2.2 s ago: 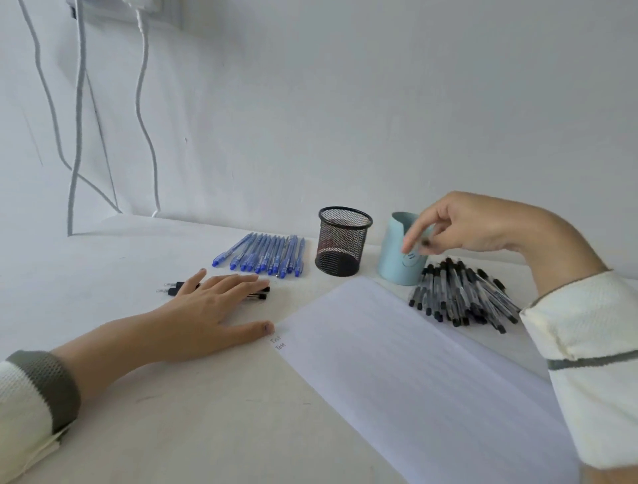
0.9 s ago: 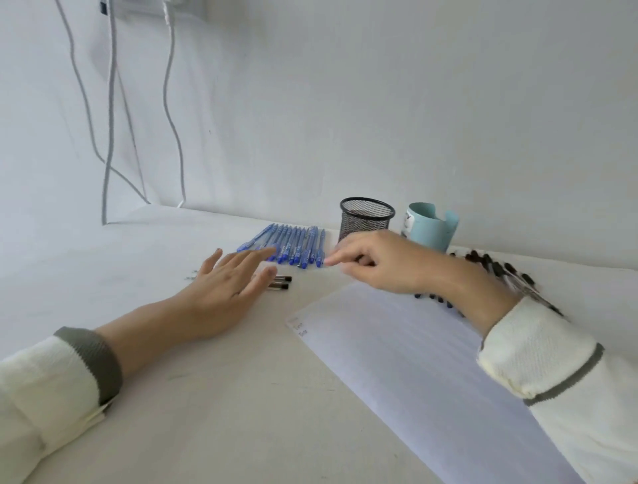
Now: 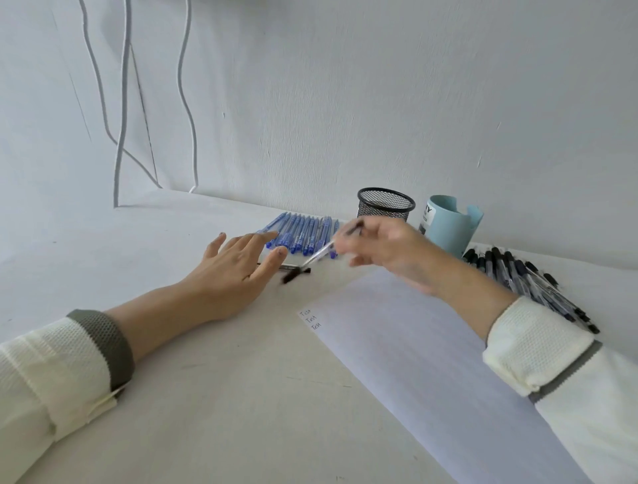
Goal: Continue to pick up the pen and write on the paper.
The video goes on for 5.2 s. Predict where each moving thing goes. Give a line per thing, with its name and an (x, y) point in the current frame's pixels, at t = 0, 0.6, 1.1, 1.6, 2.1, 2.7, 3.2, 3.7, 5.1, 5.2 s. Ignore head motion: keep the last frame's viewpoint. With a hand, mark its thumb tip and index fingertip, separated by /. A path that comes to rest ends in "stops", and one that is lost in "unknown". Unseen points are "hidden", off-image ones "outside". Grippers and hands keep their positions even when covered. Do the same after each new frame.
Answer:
clear pen with black grip: (321, 253) (385, 247) (356, 260) (377, 269) (364, 272) (363, 272) (365, 268) (365, 267) (436, 202) (477, 200)
left hand: (280, 251)/(281, 233) (301, 295)/(293, 249) (303, 299)/(295, 255) (304, 295)/(296, 258) (305, 298)/(296, 257) stops
right hand: (335, 243)/(334, 238) (388, 190)/(350, 225) (352, 227)/(316, 256) (302, 297)/(339, 310) (301, 302)/(331, 317) (307, 303)/(335, 313) (309, 304)/(338, 314) (311, 304)/(338, 316) (426, 211)/(423, 201) (465, 209)/(463, 204)

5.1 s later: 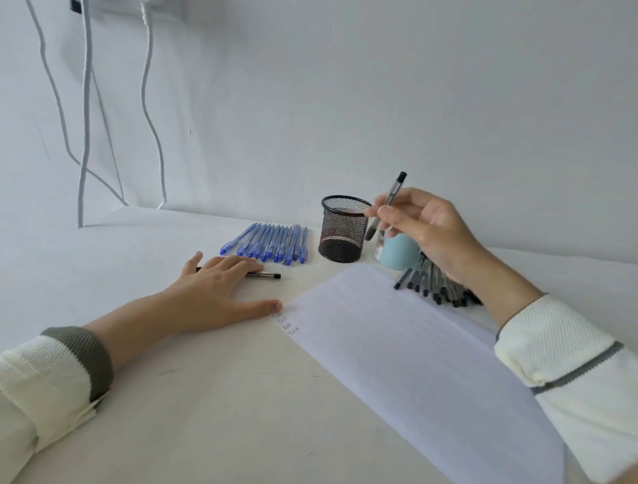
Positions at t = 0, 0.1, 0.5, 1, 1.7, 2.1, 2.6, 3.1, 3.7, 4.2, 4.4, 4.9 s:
clear pen with black grip: (387, 206) (422, 202) (467, 223) hidden hidden hidden hidden hidden hidden hidden hidden hidden
clear pen with black grip: (254, 274) (254, 274) (254, 274) (254, 274) (251, 274) (329, 252) (360, 261) (319, 253) (335, 289) (329, 280) stops
left hand: (276, 302)/(267, 266) (277, 303)/(269, 266) (276, 303)/(269, 264) (277, 303)/(269, 264) (216, 232)/(211, 227) (253, 270)/(258, 268) (280, 304)/(285, 278) stops
right hand: (380, 214)/(377, 206) (413, 211)/(411, 206) (460, 234)/(451, 232) (452, 251)/(427, 250) (274, 275)/(273, 269) (342, 212)/(340, 214) (354, 211)/(341, 214) (328, 222)/(295, 249) (276, 303)/(292, 313) (284, 306)/(313, 314) stops

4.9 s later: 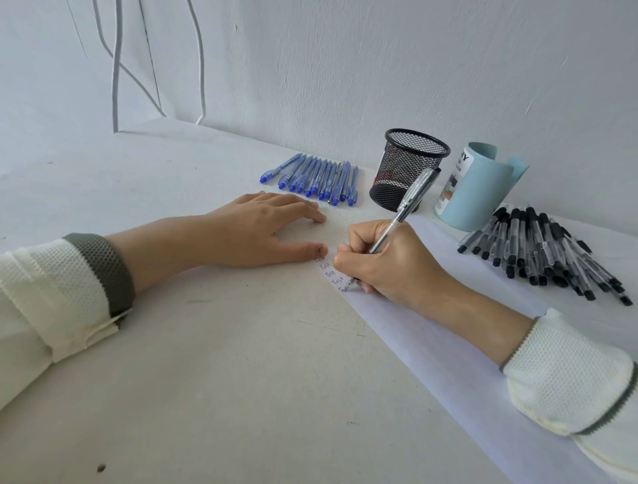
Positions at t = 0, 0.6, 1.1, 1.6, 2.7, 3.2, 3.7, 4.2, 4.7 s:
clear pen with black grip: (395, 226) (395, 222) (410, 211) (398, 217) hidden hidden hidden hidden hidden
white sheet of paper: (461, 347) (461, 347) (461, 347) (461, 347) (461, 347) (515, 382) (477, 358) (453, 339) (441, 333)
right hand: (332, 254)/(360, 270) (335, 251)/(369, 264) (350, 212)/(364, 242) (382, 187)/(358, 194) (561, 241)/(520, 212) (459, 322)/(439, 278) (436, 299)/(440, 262) (422, 288)/(429, 250) (432, 278)/(428, 247)

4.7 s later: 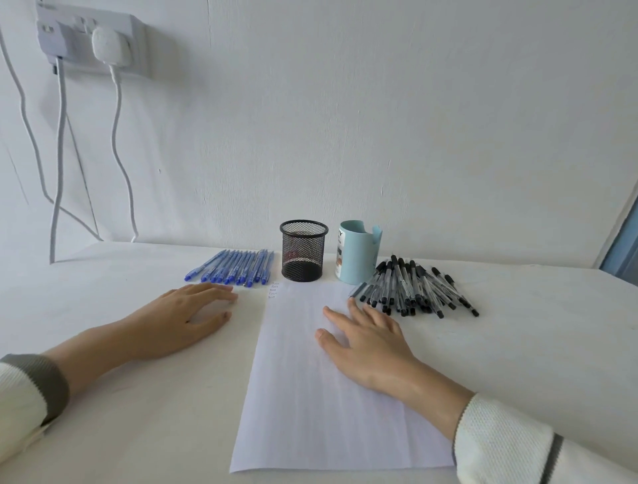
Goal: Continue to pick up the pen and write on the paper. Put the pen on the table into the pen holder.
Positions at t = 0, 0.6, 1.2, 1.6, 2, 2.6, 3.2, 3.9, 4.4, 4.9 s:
light blue pen holder: (357, 252) (357, 252) (359, 252) (361, 218) (204, 271) (153, 278) (161, 278) (155, 274) (155, 274) (159, 277)
bunch of blue pens: (252, 268) (252, 268) (252, 268) (252, 268) (252, 268) (252, 268) (237, 280) (235, 277) (214, 203) (151, 187)
silver and clear pen: hidden hidden hidden hidden hidden hidden hidden hidden (208, 216) (145, 194)
left hand: (228, 316)/(241, 302) (315, 281)/(308, 265) (383, 243)/(339, 211) (374, 213)/(343, 177) (209, 263)/(186, 212) (155, 267)/(135, 220) (162, 266)/(140, 225) (154, 261)/(131, 220) (157, 275)/(135, 227) (164, 277)/(143, 233)
right hand: (319, 328)/(321, 304) (338, 348)/(324, 318) (359, 335)/(327, 316) (360, 335)/(330, 319) (341, 315)/(324, 319) (282, 263)/(229, 255) (243, 280)/(232, 279) (238, 281)/(234, 278) (212, 192)/(214, 195) (171, 158)/(166, 172)

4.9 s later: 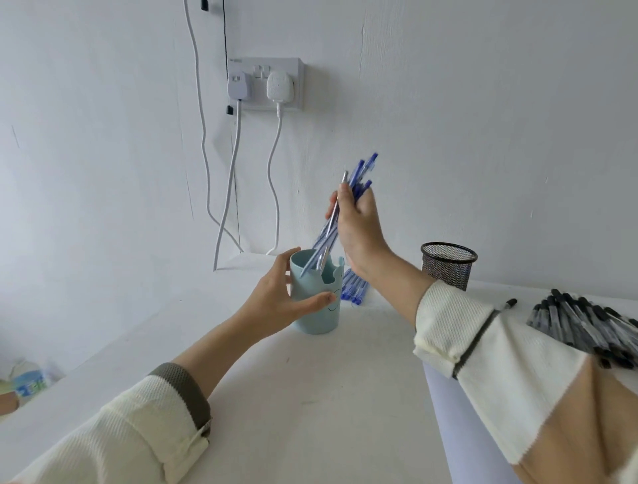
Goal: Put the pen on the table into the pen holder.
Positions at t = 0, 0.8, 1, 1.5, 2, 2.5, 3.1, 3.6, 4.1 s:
bunch of blue pens: (342, 212) (343, 225) (326, 250) (321, 269) stops
blue pen: hidden hidden hidden (365, 198) (351, 226) (341, 246) (335, 219) hidden hidden
silver and clear pen: (333, 218) (329, 236) (315, 247) (341, 258) (367, 269) (388, 325) (388, 325) (384, 291) (326, 253)
left hand: (329, 294)/(307, 250) (333, 298)/(295, 232) (333, 296)/(296, 233) (332, 297)/(295, 234) (320, 296)/(285, 232) (321, 296)/(287, 233) (323, 296)/(289, 234) (321, 297)/(287, 233) (314, 299)/(282, 232)
right hand: (344, 182)/(338, 195) (337, 205)/(332, 211) (311, 237)/(309, 235) (357, 153)/(339, 131) (360, 229)/(323, 229) (343, 259)/(340, 262) (332, 228)/(319, 231) (392, 290)/(400, 294) (370, 228)/(329, 204)

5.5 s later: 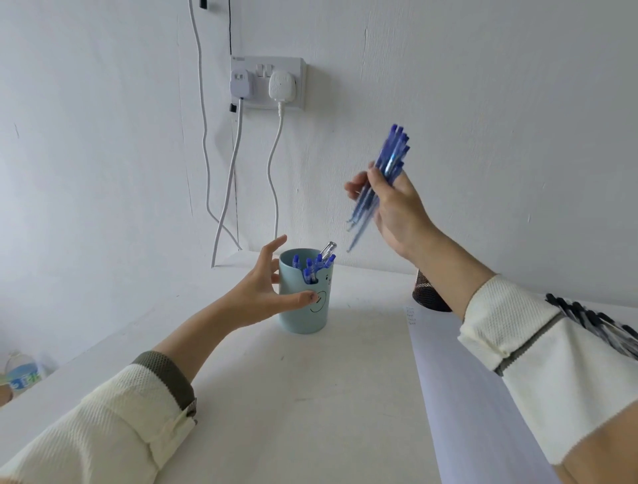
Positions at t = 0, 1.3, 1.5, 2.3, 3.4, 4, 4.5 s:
light blue pen holder: (305, 291) (364, 280) (397, 267) (436, 282) stops
black mesh pen holder: (434, 287) (464, 280) (494, 267) outside (553, 334) (558, 337) (572, 339)
bunch of blue pens: (315, 268) (386, 256) (420, 243) (468, 262) stops
bunch of blue pens: (380, 183) (365, 246) (397, 232) (452, 251) stops
bunch of black pens: (626, 344) (626, 344) (626, 344) (626, 344) outside outside outside
left hand: (311, 299)/(286, 238) (379, 282)/(333, 234) (414, 271)/(363, 221) (556, 358)/(520, 309) (495, 362)/(476, 320) (495, 364)/(483, 321) (507, 370)/(484, 312)
right hand: (370, 171)/(364, 171) (439, 278)/(444, 267) (458, 264)/(463, 256) (588, 316)/(568, 292) (596, 339)/(630, 347) outside (600, 310)/(621, 314)

